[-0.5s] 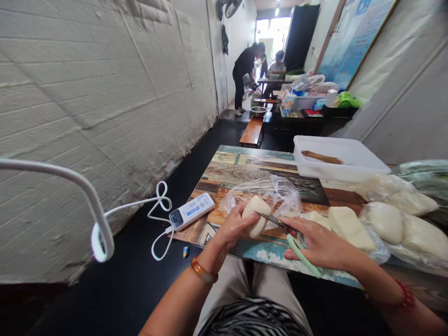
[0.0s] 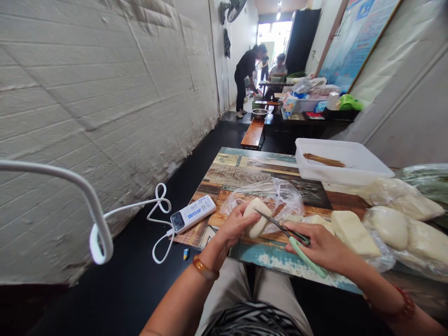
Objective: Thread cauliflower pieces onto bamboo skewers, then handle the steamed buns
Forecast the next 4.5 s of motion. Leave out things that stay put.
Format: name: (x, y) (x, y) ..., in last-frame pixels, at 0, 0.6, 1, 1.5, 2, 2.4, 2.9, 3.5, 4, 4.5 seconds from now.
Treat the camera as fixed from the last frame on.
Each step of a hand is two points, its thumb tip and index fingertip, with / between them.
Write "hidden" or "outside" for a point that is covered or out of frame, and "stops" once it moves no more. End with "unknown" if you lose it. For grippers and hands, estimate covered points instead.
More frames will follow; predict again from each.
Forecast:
scissors with mint green handles: (292, 238) (289, 239) (284, 233) (285, 232) (283, 228) (292, 227) (298, 241) (299, 244) (293, 242) (294, 238)
left hand: (262, 216)/(264, 211) (256, 214)/(261, 211) (261, 217)/(265, 214) (260, 214)/(266, 214) (262, 214)/(265, 216) (254, 208)/(259, 206) (258, 219)/(257, 208) (261, 222)/(255, 204) (261, 224)/(256, 204) (259, 220)/(257, 203)
right hand: (286, 247)/(278, 231) (284, 251)/(278, 228) (279, 246)/(272, 226) (279, 240)/(273, 226) (276, 234)/(269, 227) (284, 233)/(276, 220) (294, 258)/(283, 225) (297, 265)/(283, 227) (289, 260)/(279, 230) (287, 250)/(277, 229)

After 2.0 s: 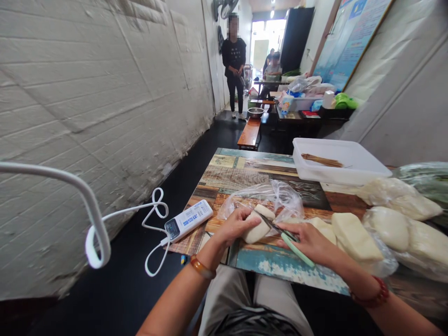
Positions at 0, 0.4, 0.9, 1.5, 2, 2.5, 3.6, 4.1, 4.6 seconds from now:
scissors with mint green handles: (285, 235) (294, 234) (301, 248) (301, 251) (295, 250) (296, 246) (286, 239) (287, 239) (284, 238)
left hand: (262, 221)/(265, 222) (254, 215)/(259, 211) (258, 227)/(257, 214) (262, 230)/(254, 210) (262, 232)/(255, 209) (259, 228)/(256, 208) (255, 224)/(260, 220) stops
right hand: (278, 242)/(269, 234) (286, 241)/(277, 226) (297, 267)/(284, 230) (300, 275)/(284, 233) (292, 270)/(280, 236) (290, 259)/(278, 235) (279, 256)/(271, 238) (280, 251)/(273, 236) (278, 257)/(270, 232)

